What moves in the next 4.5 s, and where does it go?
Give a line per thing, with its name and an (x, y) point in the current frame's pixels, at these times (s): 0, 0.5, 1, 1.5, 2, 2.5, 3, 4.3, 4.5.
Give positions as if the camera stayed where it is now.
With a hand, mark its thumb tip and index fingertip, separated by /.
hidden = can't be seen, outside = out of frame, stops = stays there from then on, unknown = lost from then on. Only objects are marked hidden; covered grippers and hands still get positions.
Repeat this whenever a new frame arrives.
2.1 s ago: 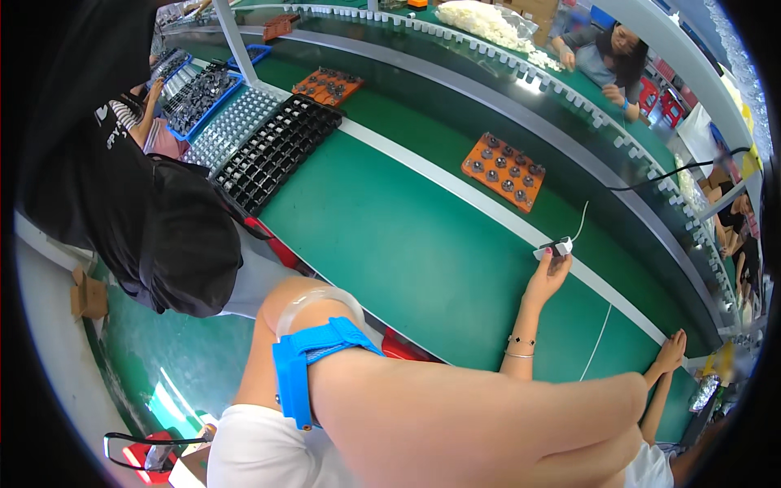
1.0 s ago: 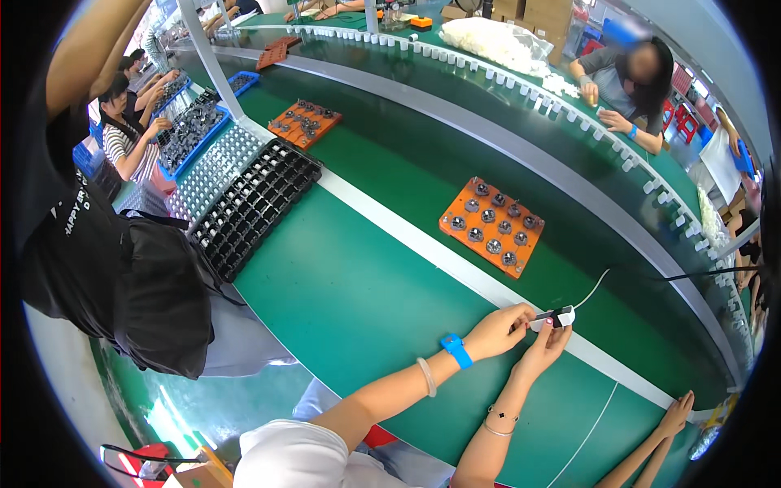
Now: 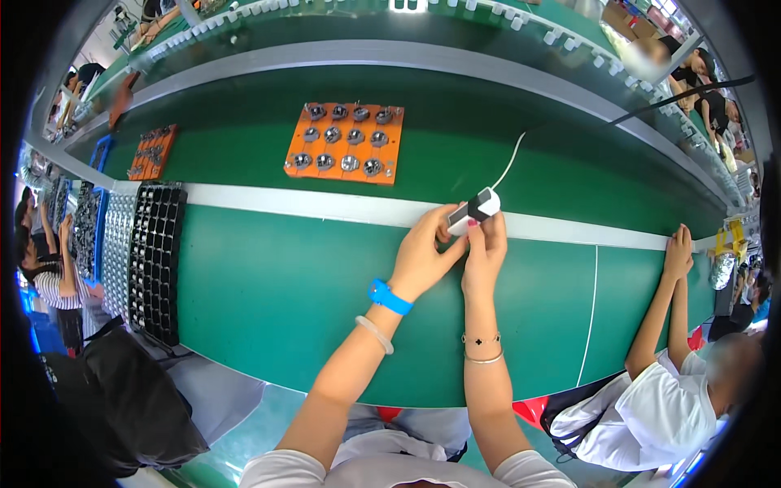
small black and white device with cable: (473, 211) (474, 213) (481, 213) (480, 210) (488, 208) (493, 207) hidden (511, 204) (512, 203)
left hand: (463, 241)/(455, 208) (466, 238)/(460, 204) (468, 231)/(469, 202) (477, 224)/(473, 202) (483, 222)/(478, 200) (491, 220)/(484, 200) unknown

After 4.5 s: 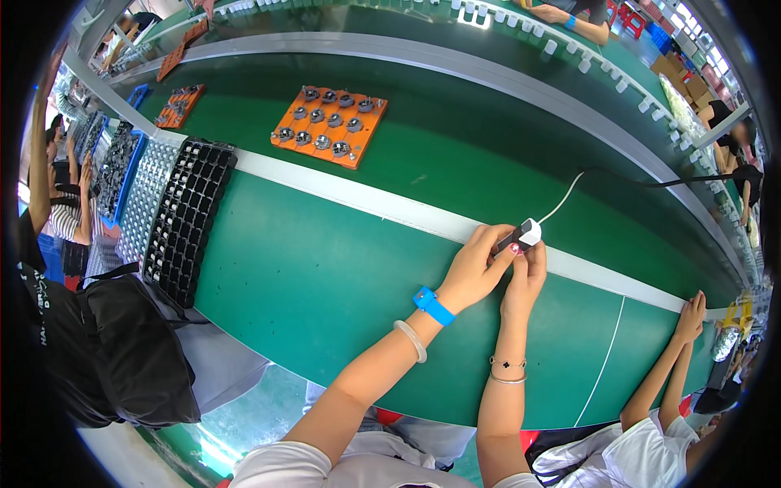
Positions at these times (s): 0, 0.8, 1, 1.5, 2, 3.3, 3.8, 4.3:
small black and white device with cable: (517, 237) (523, 236) (525, 236) (528, 234) (530, 233) (544, 234) (547, 237) hidden
left hand: (512, 249)/(511, 229) (518, 249)/(516, 229) (519, 248)/(518, 228) (521, 247)/(521, 228) (525, 246)/(524, 226) (539, 247)/(537, 228) unknown

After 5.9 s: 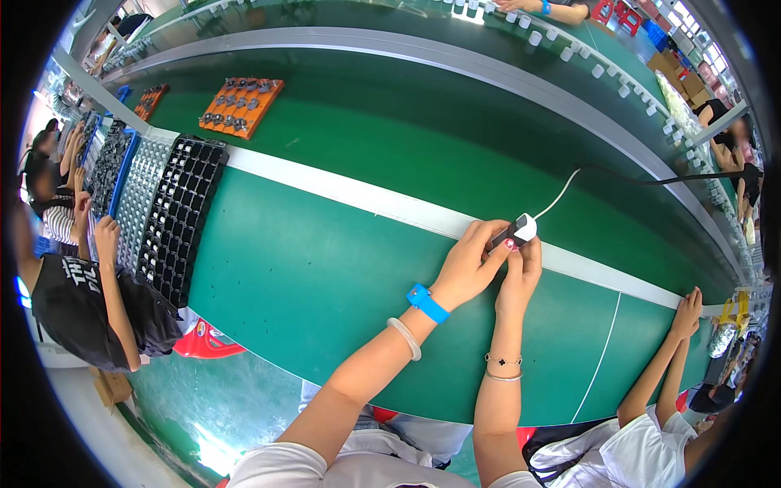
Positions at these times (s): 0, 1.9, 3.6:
small black and white device with cable: (512, 232) (534, 241) (547, 243)
right hand: (513, 247)/(520, 224) (533, 252)/(541, 233) (547, 255)/(552, 234)

